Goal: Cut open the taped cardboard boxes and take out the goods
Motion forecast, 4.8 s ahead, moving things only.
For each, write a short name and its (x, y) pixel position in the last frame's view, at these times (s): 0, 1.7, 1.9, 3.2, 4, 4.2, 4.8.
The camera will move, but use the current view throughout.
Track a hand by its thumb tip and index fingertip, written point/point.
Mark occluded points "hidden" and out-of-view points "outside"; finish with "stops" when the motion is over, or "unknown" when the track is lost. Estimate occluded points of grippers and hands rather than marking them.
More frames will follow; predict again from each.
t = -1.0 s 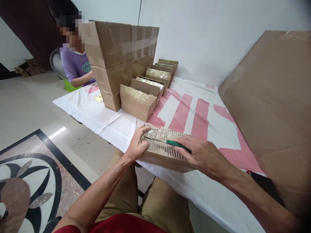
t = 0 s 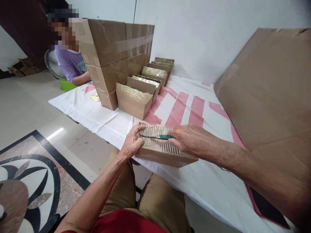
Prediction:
green utility knife: (166, 137) hidden (204, 159) hidden (211, 177) stops
left hand: (141, 141)/(146, 129) (142, 139)/(144, 127) (145, 143)/(143, 130) (145, 150)/(142, 147) (145, 150)/(142, 146) (140, 143)/(141, 145) (158, 140)/(163, 125)

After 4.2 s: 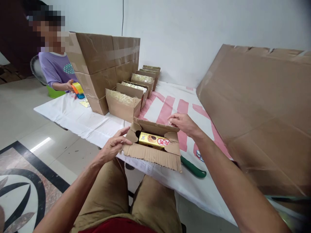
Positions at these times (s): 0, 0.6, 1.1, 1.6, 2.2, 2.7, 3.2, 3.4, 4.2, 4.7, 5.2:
cardboard box with torn corrugated flaps: (154, 144) (156, 143) (153, 145) (157, 149) (160, 145) stops
yellow snack box: (154, 140) (154, 140) (152, 139) (157, 131) (162, 122) (166, 76) (117, 90) (111, 113) (117, 116) (119, 120) (123, 115)
left hand: (128, 143)/(130, 145) (145, 139)/(150, 125) (144, 147)/(146, 122) (145, 148)/(145, 113) (143, 125)/(145, 105) (132, 80)/(129, 65) (96, 93)/(97, 80) (100, 114)/(100, 108) (112, 121)/(108, 114) (117, 125)/(109, 124) (124, 118)/(117, 117)
right hand: (170, 121)/(168, 122) (178, 115)/(173, 114) (158, 141)/(155, 136) (166, 132)/(166, 121) (163, 121)/(161, 104) (189, 83)/(215, 49) (132, 92)/(138, 76) (123, 114)/(126, 107) (127, 117)/(128, 112) (136, 110)/(138, 109) (130, 107)/(133, 108)

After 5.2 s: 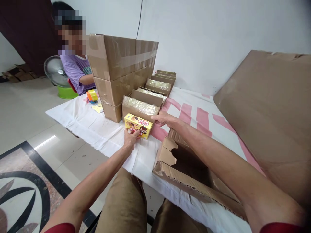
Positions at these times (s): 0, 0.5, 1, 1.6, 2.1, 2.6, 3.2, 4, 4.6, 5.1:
cardboard box with torn corrugated flaps: (194, 172) (194, 172) (194, 172) (194, 172) (194, 168) (194, 169) (190, 167) (200, 174) (198, 178) (197, 179)
scrap of clear tape: hidden hidden hidden hidden hidden hidden hidden (225, 157) (269, 169) outside
right hand: (148, 118)/(150, 118) (149, 129)/(156, 132) (147, 132)/(146, 133) (253, 189)/(238, 173) (253, 214)/(232, 155) (247, 178)/(236, 148) (208, 141)/(207, 138) (233, 149)/(227, 149) (291, 173)/(284, 171) outside

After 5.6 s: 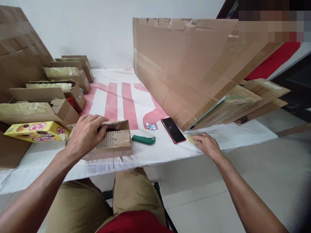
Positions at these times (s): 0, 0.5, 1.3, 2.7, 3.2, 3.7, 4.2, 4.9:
cardboard box with torn corrugated flaps: (108, 141) (101, 139) (95, 139) (28, 150) (5, 150) (18, 146) (30, 135) (39, 121)
cardboard box with shiny taped top: (12, 149) (12, 149) (12, 149) outside outside stops
left hand: (106, 124)/(108, 121) (54, 142)/(58, 134) (81, 142)/(71, 129) outside outside (41, 161)/(32, 160) (51, 147)/(40, 151) (63, 143)/(57, 138)

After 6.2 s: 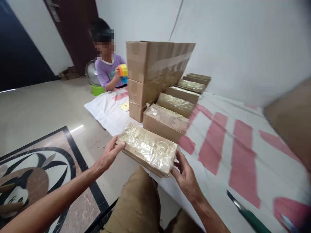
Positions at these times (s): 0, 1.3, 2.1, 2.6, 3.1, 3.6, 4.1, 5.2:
green utility knife: (249, 215) hidden (230, 184) (285, 213) outside outside outside outside
cardboard box with shiny taped top: (148, 150) (230, 196) (218, 191) (222, 192) (220, 192) (221, 192) (220, 192) (225, 195)
left hand: (126, 140)/(127, 135) (195, 169)/(192, 153) (186, 174)/(191, 153) (186, 173)/(188, 154) (185, 172)/(188, 154) (186, 174)/(188, 154) (186, 173)/(188, 154) (187, 175)/(191, 156)

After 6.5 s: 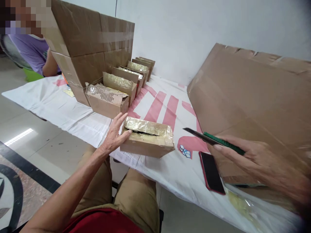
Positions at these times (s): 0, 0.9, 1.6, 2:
green utility knife: (215, 140) (174, 136) stops
left hand: (128, 131)/(127, 115) (154, 145)/(150, 149) (153, 145)/(158, 138) (155, 143)/(155, 140)
right hand: (216, 145)/(208, 143) (173, 137)/(172, 142) stops

